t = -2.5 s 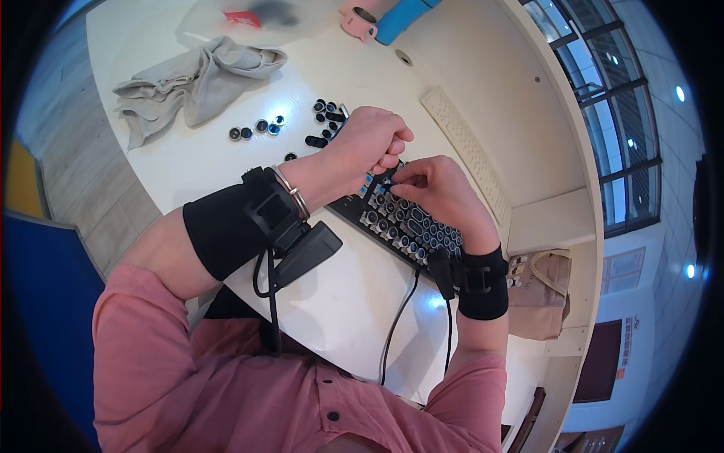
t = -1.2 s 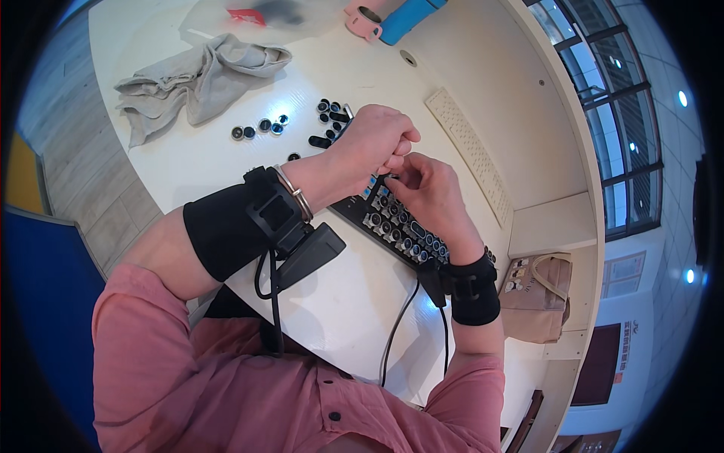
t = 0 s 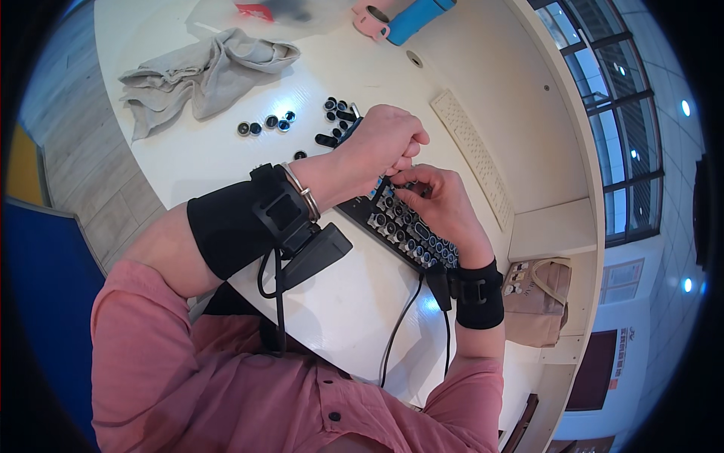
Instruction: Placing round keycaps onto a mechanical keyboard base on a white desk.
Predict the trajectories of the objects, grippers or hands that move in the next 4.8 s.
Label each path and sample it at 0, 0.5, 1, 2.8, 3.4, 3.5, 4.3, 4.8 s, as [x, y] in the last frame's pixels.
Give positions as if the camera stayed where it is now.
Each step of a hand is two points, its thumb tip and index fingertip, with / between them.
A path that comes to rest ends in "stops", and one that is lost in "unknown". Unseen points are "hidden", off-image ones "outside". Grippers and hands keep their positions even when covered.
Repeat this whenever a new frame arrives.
right hand: [399, 191]/[397, 178] [398, 195]/[397, 182] [392, 191]/[394, 180] [406, 198]/[402, 188] [408, 213]/[396, 191] [409, 214]/[395, 190] [406, 211]/[393, 188] [417, 208]/[403, 185]

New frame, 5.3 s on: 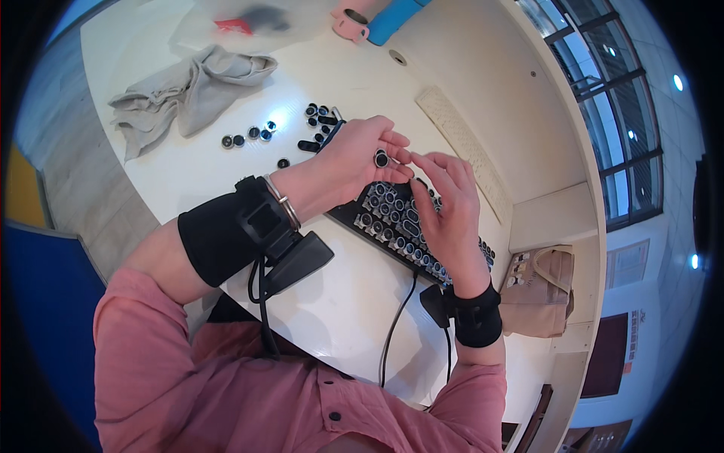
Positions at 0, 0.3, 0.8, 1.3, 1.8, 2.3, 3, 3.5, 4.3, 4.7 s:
round black keycap: [381, 160] [385, 162] [398, 145] [406, 144] [395, 160] stops
left hand: [390, 126]/[402, 140] [381, 118]/[403, 136] [396, 133]/[396, 147] [385, 114]/[387, 127] [383, 106]/[387, 114] [375, 92]/[380, 99] [377, 92]/[377, 102] [378, 96]/[385, 103] [380, 102]/[388, 106] [380, 102]/[390, 107]
right hand: [417, 184]/[413, 158] [393, 170]/[393, 150] [401, 145]/[407, 136] [404, 150]/[408, 140] [396, 165]/[399, 156] [391, 165]/[400, 163] [391, 163]/[399, 164] [393, 166]/[399, 160] [392, 165]/[394, 156] [394, 165]/[402, 160]

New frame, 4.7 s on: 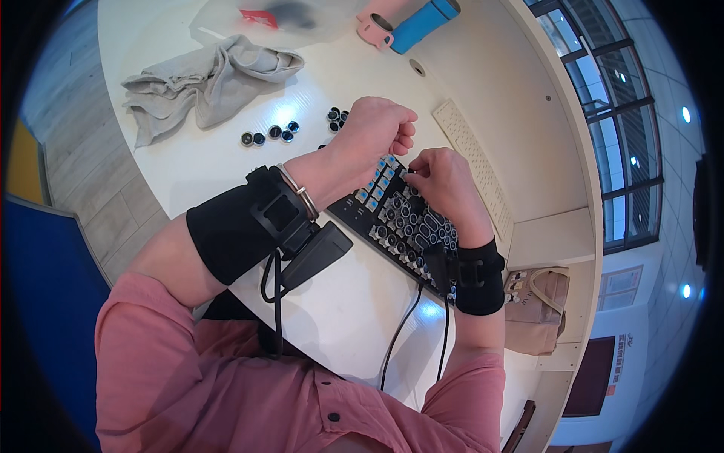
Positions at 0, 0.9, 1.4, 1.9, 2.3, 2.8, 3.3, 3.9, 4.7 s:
round black keycap: hidden hidden [402, 155] [381, 203] [370, 203] [378, 204] stops
bunch of round black keycaps: [273, 134] [273, 134] [273, 134] [273, 134] [273, 134] [273, 134] [273, 134] [269, 131] [303, 139]
left hand: [407, 113]/[416, 119] [405, 117]/[414, 122] [404, 109]/[416, 131] [391, 86]/[402, 99] [397, 90]/[410, 105] [382, 67]/[400, 77] [342, 47]/[339, 48] [249, 137]/[259, 115] [288, 126]/[294, 121]
right hand: [410, 176]/[418, 172] [413, 171]/[414, 161] [403, 160]/[404, 145] [383, 208]/[391, 193] [374, 208]/[382, 198] [406, 196]/[417, 182] [478, 168]/[472, 165] [469, 176]/[461, 176] [451, 171]/[444, 172]

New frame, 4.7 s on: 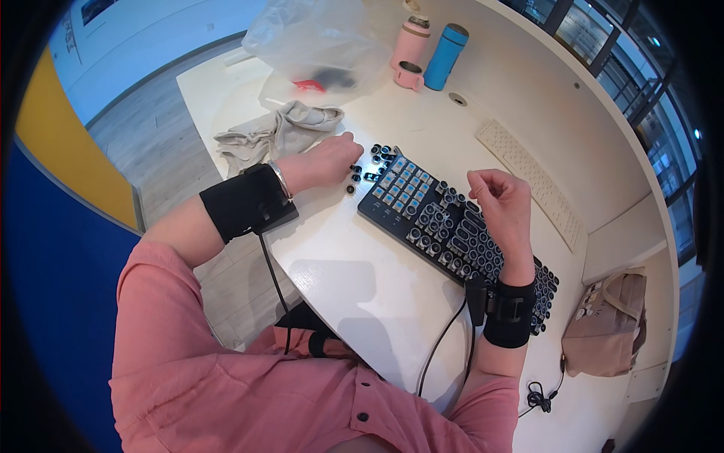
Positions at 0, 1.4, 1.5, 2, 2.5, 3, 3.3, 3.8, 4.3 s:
oblong black keycap: hidden hidden hidden hidden [400, 156] [399, 141] [407, 130] [416, 134] [410, 162]
left hand: [345, 164]/[349, 160] [375, 88]/[383, 90] [372, 80]/[382, 82] [380, 105]/[383, 110] [389, 116]/[392, 122] [387, 122]/[388, 127] [403, 119]/[405, 143] [397, 115]/[402, 137] [385, 107]/[396, 124]
right hand: [471, 173]/[471, 177] [389, 216]/[391, 165] [389, 216]/[391, 165] [431, 169]/[428, 156] [401, 158]/[408, 156] [399, 147]/[405, 144] [405, 132]/[410, 131] [415, 140]/[415, 129] [418, 164]/[410, 156]

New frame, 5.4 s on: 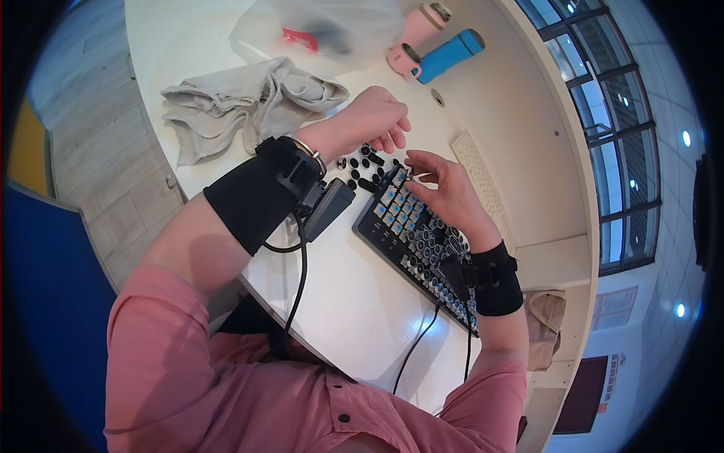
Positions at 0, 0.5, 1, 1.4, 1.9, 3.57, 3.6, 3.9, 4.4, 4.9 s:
left hand: [405, 109]/[404, 126] [403, 115]/[403, 127] [402, 118]/[402, 127] [402, 108]/[401, 121] [395, 99]/[398, 111] stops
right hand: [409, 183]/[409, 154] [405, 180]/[404, 150] [402, 183]/[404, 160] [402, 183]/[410, 165] [411, 159]/[414, 147] [410, 202]/[419, 196] [406, 203]/[414, 196] [398, 205]/[404, 201] [396, 208]/[401, 198] [399, 203]/[407, 188]

